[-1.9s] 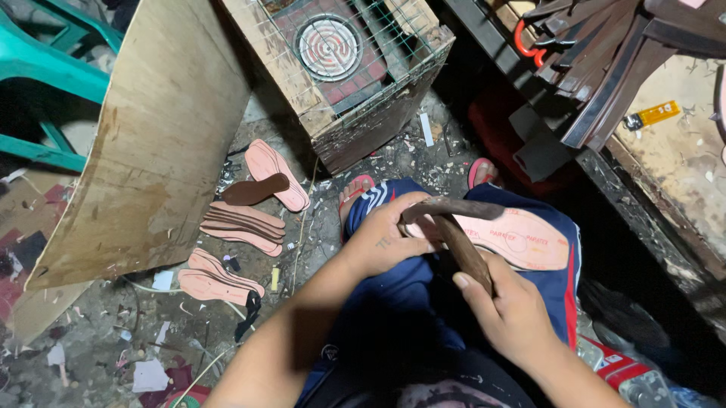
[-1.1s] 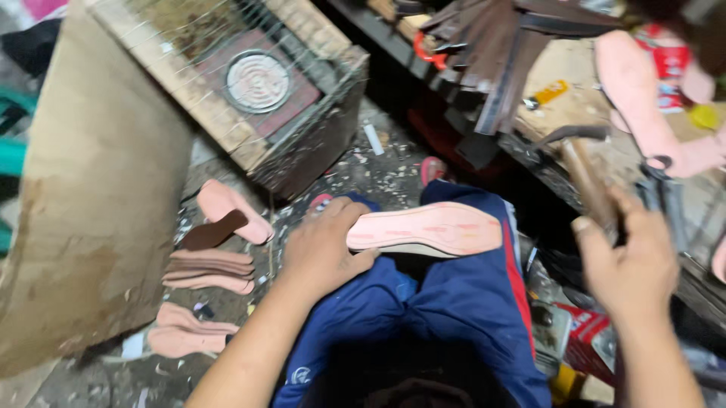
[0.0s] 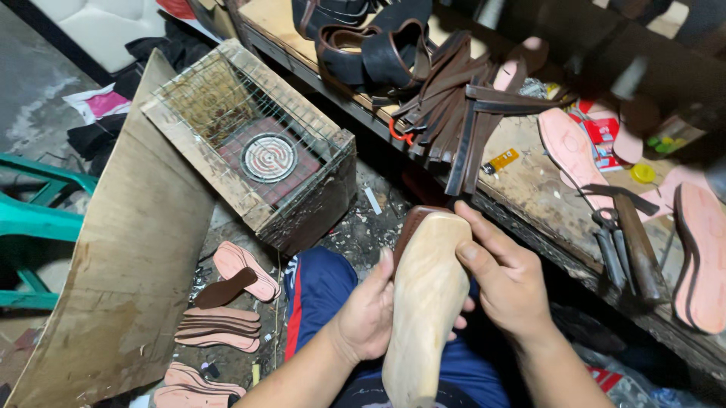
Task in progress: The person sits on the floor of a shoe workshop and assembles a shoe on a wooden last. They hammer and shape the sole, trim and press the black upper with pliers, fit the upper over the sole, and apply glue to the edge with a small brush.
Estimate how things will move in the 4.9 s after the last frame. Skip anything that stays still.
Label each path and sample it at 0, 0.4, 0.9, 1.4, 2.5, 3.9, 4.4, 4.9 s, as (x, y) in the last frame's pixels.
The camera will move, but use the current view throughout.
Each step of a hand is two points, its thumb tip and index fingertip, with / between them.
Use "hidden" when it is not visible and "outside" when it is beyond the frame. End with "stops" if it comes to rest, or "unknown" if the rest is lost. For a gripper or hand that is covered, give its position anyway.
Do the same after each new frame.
wooden shoe last with pink insole: (427, 304) (417, 318) (408, 331) (406, 332) (407, 276) (448, 328) (450, 318) (414, 272)
left hand: (381, 249)/(456, 269) (379, 274)/(425, 262) (375, 285)/(433, 270) (400, 362)/(439, 278) (445, 306)/(440, 251) (422, 269)/(470, 257) (456, 329)/(472, 282) (445, 300)/(461, 271)
right hand: (464, 248)/(461, 210) (455, 288)/(447, 240) (447, 305)/(440, 258) (434, 313)/(414, 269) (468, 305)/(464, 278) (482, 296)/(479, 261) (502, 310)/(488, 276) (476, 305)/(476, 285)

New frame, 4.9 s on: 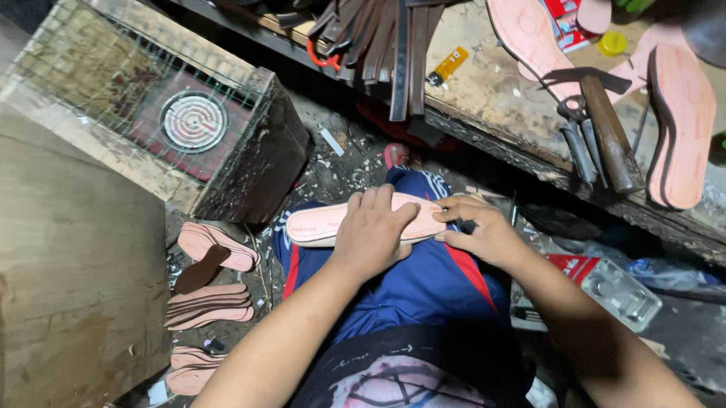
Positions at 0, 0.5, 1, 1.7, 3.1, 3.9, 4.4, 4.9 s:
left hand: (405, 246)/(416, 210) (420, 248)/(419, 215) (422, 240)/(420, 208) (415, 233)/(417, 198) (422, 229)/(418, 205) (419, 231)/(416, 208) (419, 221)/(419, 216) (420, 220)/(418, 218)
right hand: (442, 240)/(438, 219) (444, 241)/(442, 220) (500, 80)/(501, 73) outside (477, 69)/(480, 63) (430, 217)/(434, 210) (436, 227)/(426, 217) (595, 142)/(627, 118)

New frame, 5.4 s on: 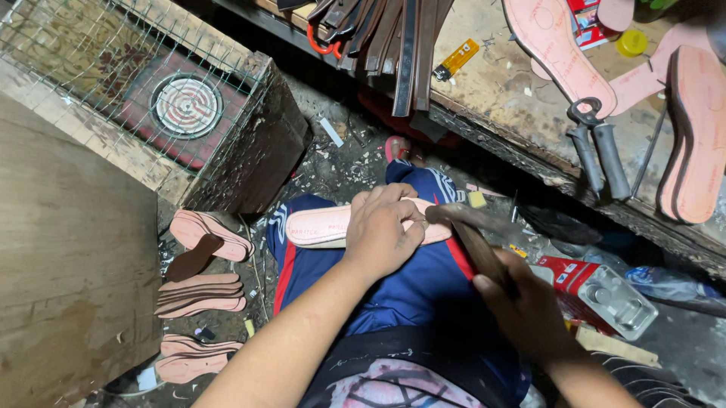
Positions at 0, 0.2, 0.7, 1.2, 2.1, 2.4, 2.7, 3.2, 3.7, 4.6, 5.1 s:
wooden-handled cobbler's hammer: (479, 249) (473, 253) (478, 244) (481, 245) (522, 211) (625, 152) (637, 148) stops
wooden shoe last with pink insole: (365, 224) (364, 225) (366, 226) (367, 225) (363, 224) (364, 218) (370, 241) (360, 329) (331, 334) (348, 228) (351, 255)
left hand: (418, 225)/(416, 223) (417, 227)/(414, 225) (426, 249)/(415, 222) (424, 252)/(417, 207) (422, 250)/(413, 205) (403, 236)/(412, 195) (390, 220)/(390, 175) (374, 304)/(369, 248) (360, 308)/(342, 271) (252, 229)/(295, 241) (265, 247)/(285, 248)
right hand: (479, 280)/(489, 254) (476, 285)/(485, 257) (476, 276)/(485, 253) (481, 280)/(489, 263) (511, 253)/(519, 237) (607, 204)/(649, 183) (625, 193)/(663, 180) (468, 272)/(476, 213) (341, 272)/(351, 223) (431, 192)/(424, 201) (417, 239)/(441, 224)

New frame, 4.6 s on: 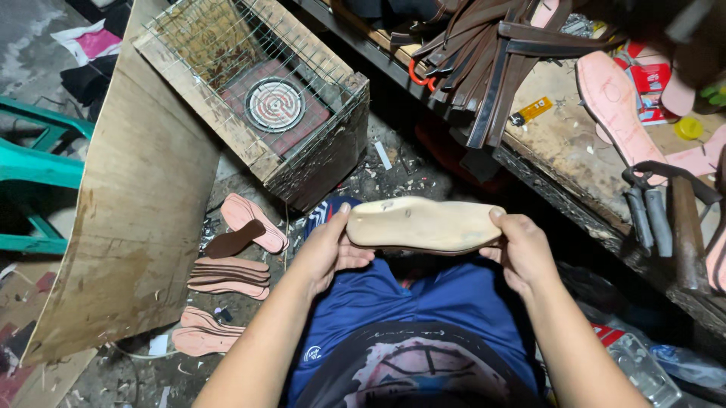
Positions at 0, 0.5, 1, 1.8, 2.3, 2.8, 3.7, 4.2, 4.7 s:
wooden shoe last with pink insole: (424, 224) (418, 250) (415, 241) (415, 241) (398, 242) (409, 258) (429, 263) stops
black shoe upper with brown trim: (411, 9) (411, 9) outside (404, 56) (341, 147) (335, 196) (392, 210) (423, 223) (407, 232)
left hand: (342, 208)/(369, 228) (343, 228)/(353, 235) (334, 221)/(342, 215) (358, 206)/(358, 190) (323, 202)/(307, 183) (297, 234)/(318, 221) (334, 222)/(337, 198) (362, 270)/(336, 202) (356, 267)/(320, 210)
right hand: (496, 212)/(487, 220) (475, 251)/(497, 244) (416, 17)/outside (442, 150)/(435, 143) (444, 228)/(438, 207) (453, 274)/(466, 242) (453, 231)/(439, 211) (471, 232)/(461, 209) (473, 254)/(458, 229)

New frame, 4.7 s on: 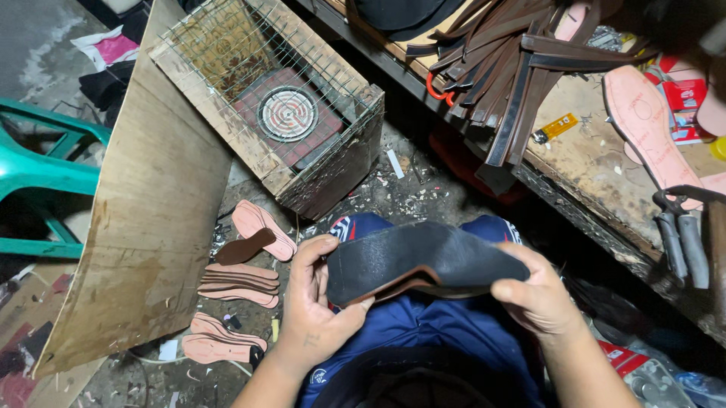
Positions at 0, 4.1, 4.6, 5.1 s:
black shoe upper with brown trim: (425, 261) (260, 107) (205, 173) (367, 269)
left hand: (372, 299)/(335, 239) (250, 131)/(219, 129) (197, 170)/(189, 182) (295, 269)/(295, 231)

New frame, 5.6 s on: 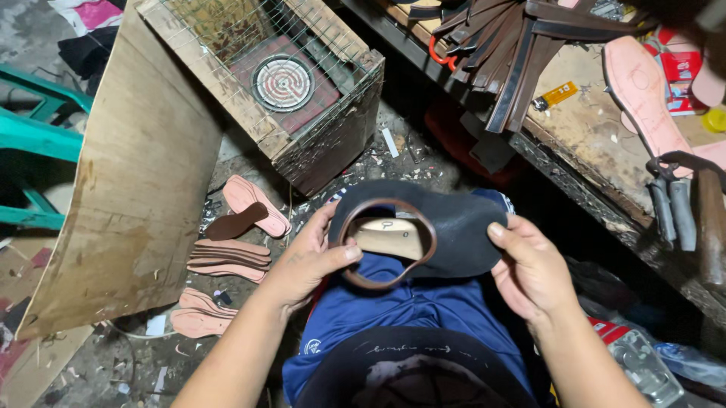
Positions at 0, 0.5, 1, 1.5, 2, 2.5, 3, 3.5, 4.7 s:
wooden shoe last with pink insole: (399, 238) (399, 238) (423, 240) (463, 249) (472, 232) (465, 230) (465, 231) (472, 235) (485, 297)
black shoe upper with brown trim: (417, 231) (430, 235) (434, 243) (472, 251) (479, 242) (475, 242) (475, 243) (476, 245) (476, 238)
left hand: (357, 253)/(354, 204) (344, 218)/(342, 204) (358, 226)/(353, 221) (384, 224)/(393, 223) (403, 211)/(406, 211) (391, 213)/(402, 214) (390, 214)/(400, 216) (394, 220)/(403, 218) (496, 180)/(480, 175)
right hand: (497, 228)/(489, 216) (517, 230)/(513, 227) (506, 243)/(506, 246) (556, 250)/(556, 251) (552, 245)/(555, 243) (547, 246)/(549, 243) (551, 244)/(552, 245) (561, 245)/(558, 245) (499, 141)/(494, 139)

